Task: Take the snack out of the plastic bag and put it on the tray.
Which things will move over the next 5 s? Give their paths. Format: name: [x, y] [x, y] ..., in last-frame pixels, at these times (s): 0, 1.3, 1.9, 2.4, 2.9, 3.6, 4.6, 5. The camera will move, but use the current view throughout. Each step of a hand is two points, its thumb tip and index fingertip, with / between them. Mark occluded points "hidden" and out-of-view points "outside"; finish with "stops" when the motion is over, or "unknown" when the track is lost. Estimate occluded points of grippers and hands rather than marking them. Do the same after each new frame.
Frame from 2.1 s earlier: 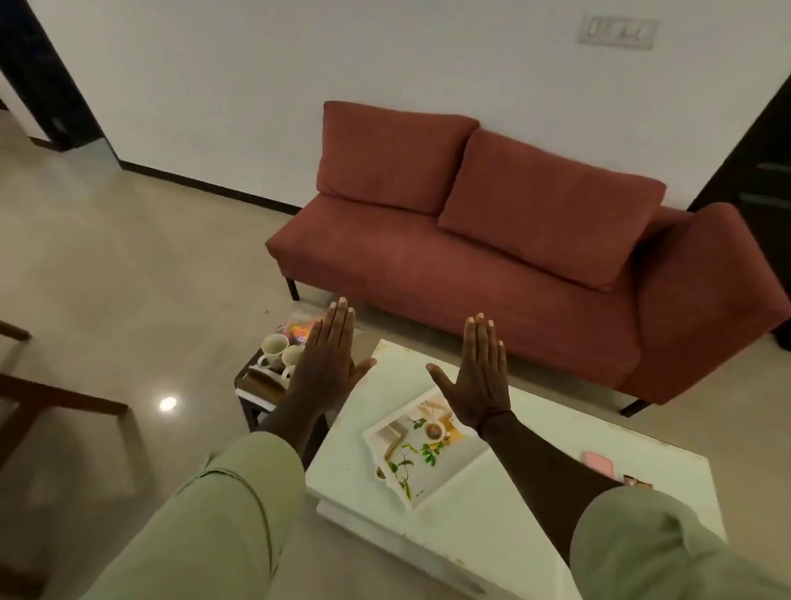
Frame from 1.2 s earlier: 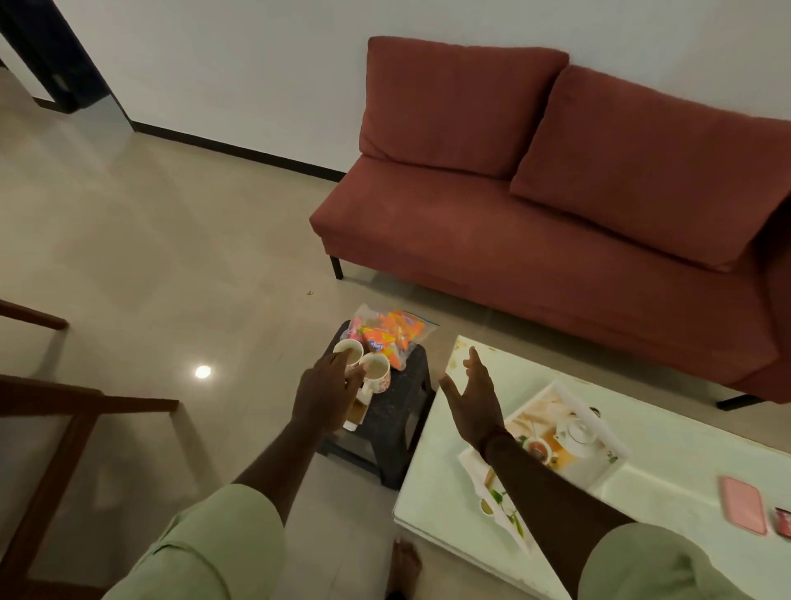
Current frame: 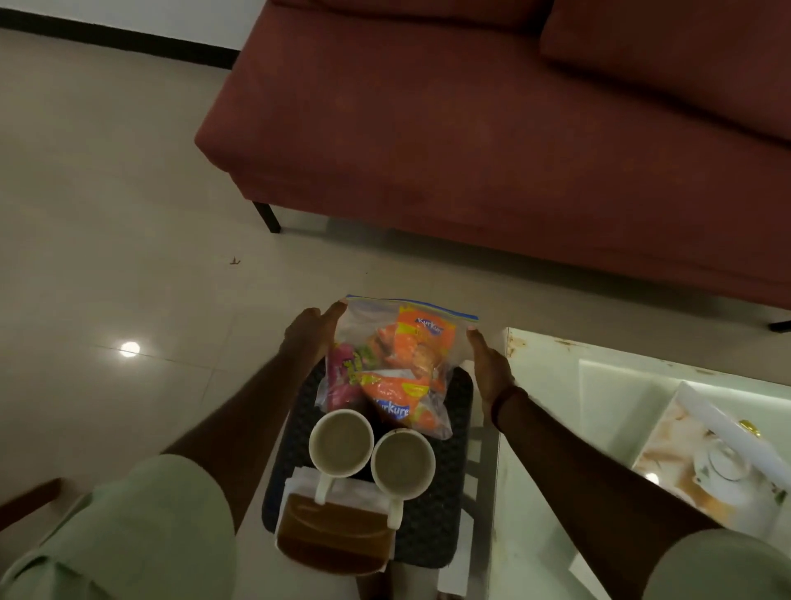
clear zip bag with blue seal: [395, 361] [570, 320] hidden hidden hidden hidden hidden hidden
pink and green snack packet: [346, 372] [484, 418] hidden hidden hidden hidden hidden hidden
left hand: [344, 301]/[326, 325] [463, 306]/[447, 303] unknown
right hand: [470, 326]/[453, 345] [713, 349]/[718, 339] unknown

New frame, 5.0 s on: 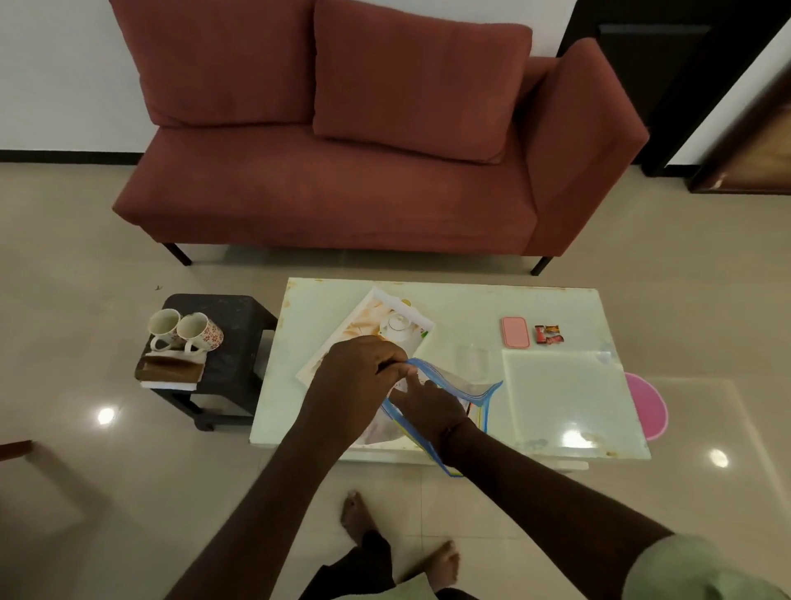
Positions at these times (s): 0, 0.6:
clear zip bag with blue seal: [447, 408] [359, 378]
left hand: [412, 368]/[406, 359] [353, 344]/[351, 343]
right hand: [397, 447]/[394, 414] [364, 376]/[358, 370]

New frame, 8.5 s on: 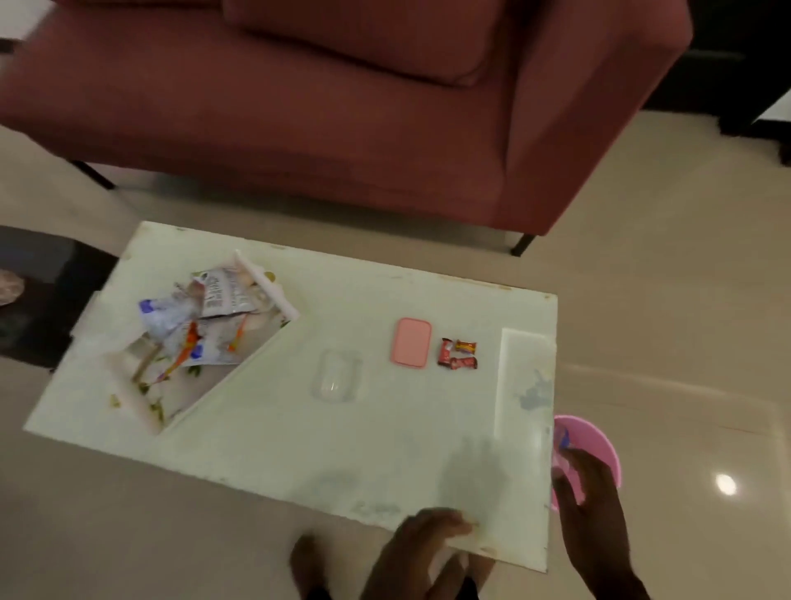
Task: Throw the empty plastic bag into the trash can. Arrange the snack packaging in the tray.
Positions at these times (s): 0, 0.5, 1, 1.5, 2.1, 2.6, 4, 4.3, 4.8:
pink and green snack packet: [226, 292] [226, 292] [226, 292] [226, 292] [218, 282] [241, 271] [225, 285] stops
orange Kurkure snack packet: [167, 314] [167, 314] hidden hidden [180, 300] [159, 270] [201, 276] [220, 262] [225, 266]

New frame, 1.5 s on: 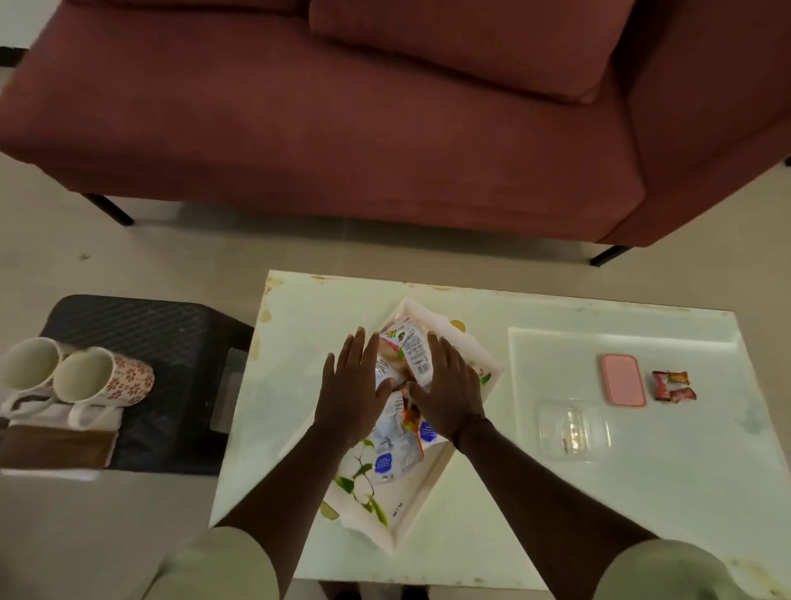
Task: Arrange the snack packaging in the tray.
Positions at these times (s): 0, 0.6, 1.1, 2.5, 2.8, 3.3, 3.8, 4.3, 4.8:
pink and green snack packet: [408, 346] [410, 344] [485, 334] [484, 355] stops
orange Kurkure snack packet: hidden [381, 375] [377, 345] [439, 347] [438, 324] [422, 325] [426, 320] stops
orange Kurkure snack packet: [393, 445] [393, 445] [393, 445] [393, 445] [393, 445] [393, 445] [393, 445] [393, 445] [382, 407]
left hand: [391, 376]/[372, 332] [386, 391]/[372, 346] [377, 353]/[366, 328] [431, 358]/[425, 350] [408, 367]/[412, 340] [402, 363]/[398, 343] [383, 382]/[391, 365] [386, 521]/[399, 437] [376, 427]/[387, 408]
right hand: [409, 379]/[433, 337] [422, 364]/[425, 337] [518, 324]/[520, 308] [450, 319]/[433, 331] [445, 312]/[458, 308] [427, 320]/[444, 312] [464, 378]/[453, 351] [444, 462]/[418, 412] [441, 441]/[426, 411]

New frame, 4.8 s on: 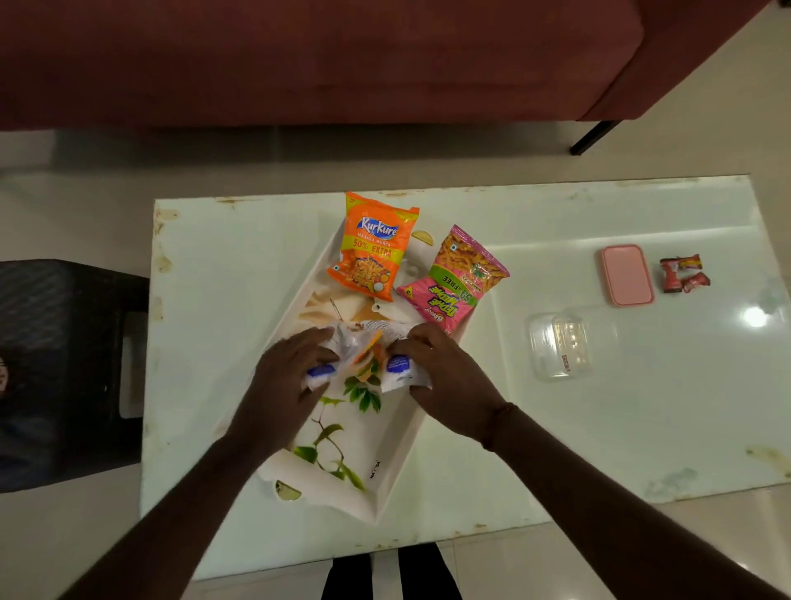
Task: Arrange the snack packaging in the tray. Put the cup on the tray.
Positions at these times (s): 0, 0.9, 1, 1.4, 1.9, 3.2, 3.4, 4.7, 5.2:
orange Kurkure snack packet: [331, 356] [363, 288] stops
orange Kurkure snack packet: [398, 355] [422, 332] [421, 332] [414, 325] stops
left hand: [329, 382]/[339, 356] [364, 274]/[330, 231] [370, 286]/[325, 227] [357, 320]/[355, 214] [356, 319]/[365, 220] [229, 497]/[164, 420] [93, 541]/[2, 465] outside outside
right hand: [414, 385]/[390, 351] [436, 315]/[463, 290] [417, 340]/[456, 297] [401, 357]/[457, 281] [390, 364]/[419, 295] [326, 433]/[352, 346] [214, 488]/[243, 387] outside outside

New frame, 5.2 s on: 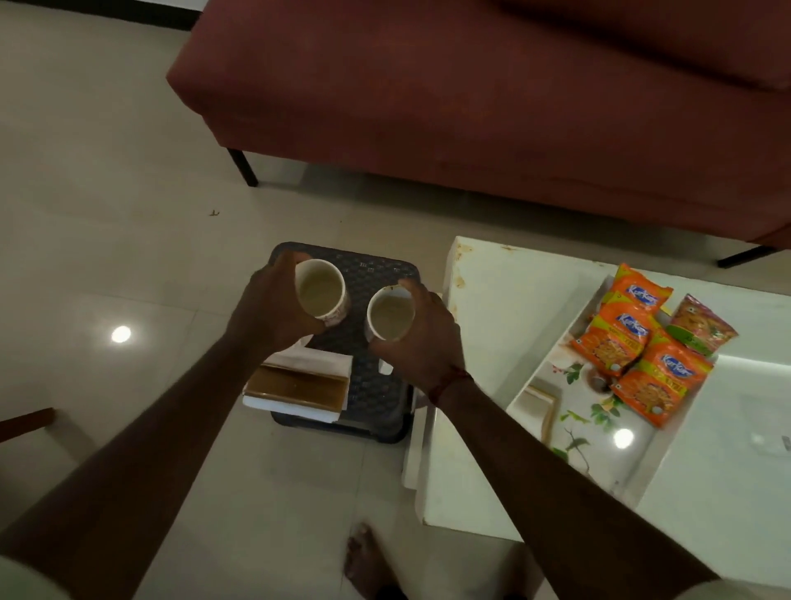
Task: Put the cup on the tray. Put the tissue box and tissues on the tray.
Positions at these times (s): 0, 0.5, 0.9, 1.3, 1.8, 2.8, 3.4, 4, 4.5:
white mug with red flowers: [320, 291] [515, 341] [604, 379] [612, 375] [611, 369] [601, 367] stops
white mug with red flowers: [392, 314] [601, 372] [672, 416] [654, 423] [649, 411] stops
brown holder with white tissues: [298, 386] [298, 386] [298, 386] [298, 386] [298, 386] [298, 386] [298, 386] [292, 383] [326, 379]
left hand: [332, 328]/[310, 264] [526, 384]/[513, 311] [615, 418]/[602, 351] [619, 411]/[615, 351] [618, 403]/[614, 343] [600, 405]/[596, 335] [392, 391]/[364, 331] [270, 400]/[271, 348] [310, 401]/[309, 365]
right hand: [366, 337]/[401, 282] [580, 395]/[612, 343] [647, 434]/[685, 390] [633, 441]/[668, 401] [626, 423]/[668, 390] [615, 406]/[683, 370] [402, 417]/[435, 344] [284, 417]/[304, 359] [334, 401]/[344, 365]

